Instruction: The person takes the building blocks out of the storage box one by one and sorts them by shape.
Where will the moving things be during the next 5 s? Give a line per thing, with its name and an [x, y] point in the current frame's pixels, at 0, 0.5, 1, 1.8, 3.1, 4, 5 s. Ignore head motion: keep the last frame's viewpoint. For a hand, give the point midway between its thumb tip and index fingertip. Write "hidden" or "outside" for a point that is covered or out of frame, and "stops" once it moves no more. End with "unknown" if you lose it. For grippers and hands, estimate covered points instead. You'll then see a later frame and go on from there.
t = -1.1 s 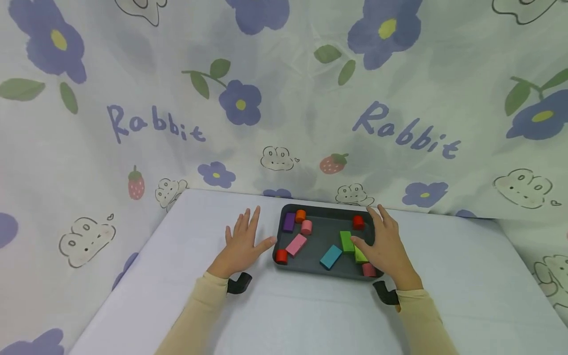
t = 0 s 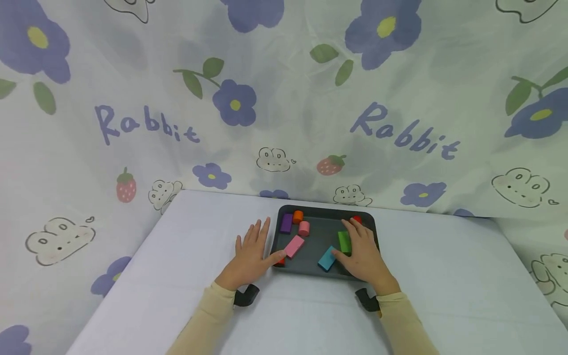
green rectangular block: [344, 241] [344, 241] [343, 242] [344, 243] [352, 238] [375, 230] [388, 223]
left hand: [266, 235] [276, 245] [280, 250] unknown
right hand: [330, 237] [327, 243] [333, 244] [333, 244] [342, 240] [365, 230] [380, 226]

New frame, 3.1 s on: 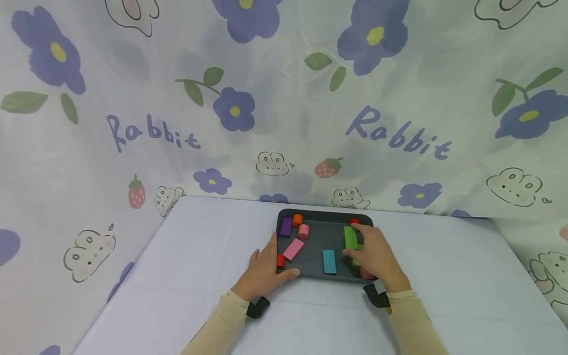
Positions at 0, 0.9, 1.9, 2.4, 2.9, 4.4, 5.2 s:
green rectangular block: [351, 238] [373, 229] [386, 222] [386, 227] stops
right hand: [340, 240] [363, 230] [377, 226] [377, 229] [378, 234] [371, 225] [356, 235]

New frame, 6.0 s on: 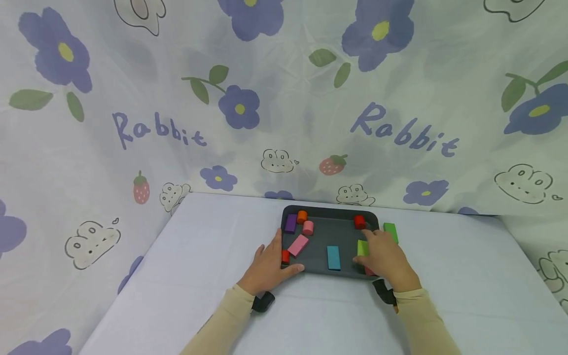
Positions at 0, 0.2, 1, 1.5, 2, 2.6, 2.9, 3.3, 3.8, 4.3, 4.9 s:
lime rectangular block: [362, 248] [362, 249] [359, 249] [359, 245] [363, 237] [374, 228] [383, 226] [390, 226] [397, 227] [402, 229] [403, 230]
right hand: [351, 249] [352, 251] [353, 256] [351, 249] [355, 240] [367, 230] [376, 228] [383, 227] [389, 229] [395, 231] [398, 233]

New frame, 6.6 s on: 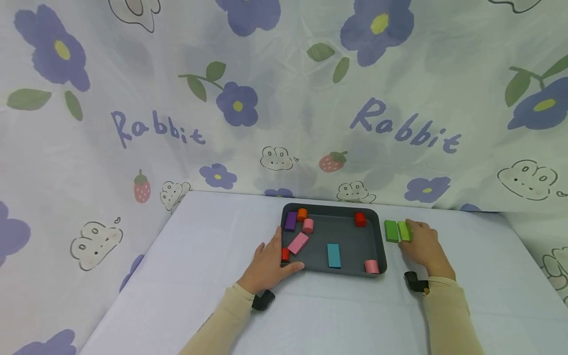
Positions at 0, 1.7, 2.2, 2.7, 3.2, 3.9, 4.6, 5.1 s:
right hand: [398, 233] [351, 231] [337, 241] [328, 248] [327, 255] stops

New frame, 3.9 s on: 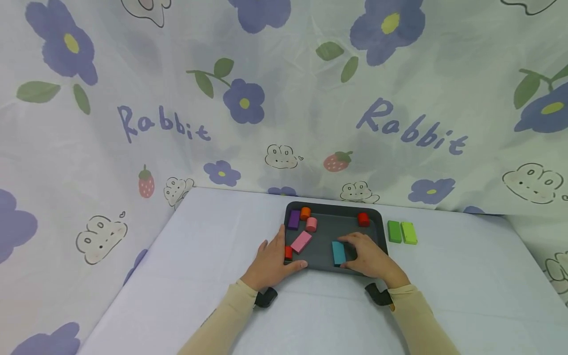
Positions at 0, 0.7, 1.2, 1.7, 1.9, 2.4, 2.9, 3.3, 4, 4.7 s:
blue rectangular block: [338, 252] [338, 252] [339, 252] [342, 251] [344, 249] [355, 240] [365, 235] [373, 233] [392, 230] [418, 234]
right hand: [331, 255] [327, 255] [327, 254] [328, 254] [330, 252] [342, 241] [354, 236] [362, 233] [380, 231] [407, 237]

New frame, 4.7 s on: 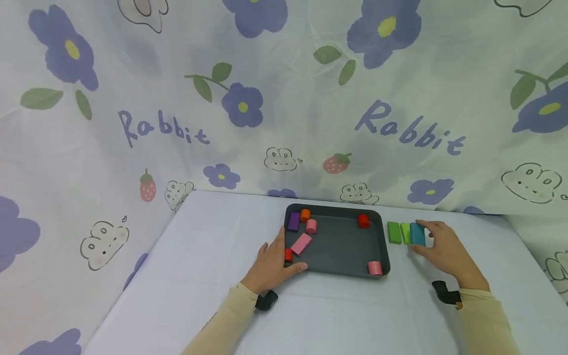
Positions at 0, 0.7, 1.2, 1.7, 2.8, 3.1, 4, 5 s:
right hand: [407, 237] [416, 235] [415, 236] [414, 237] [413, 236] [406, 234] [375, 235] [334, 239]

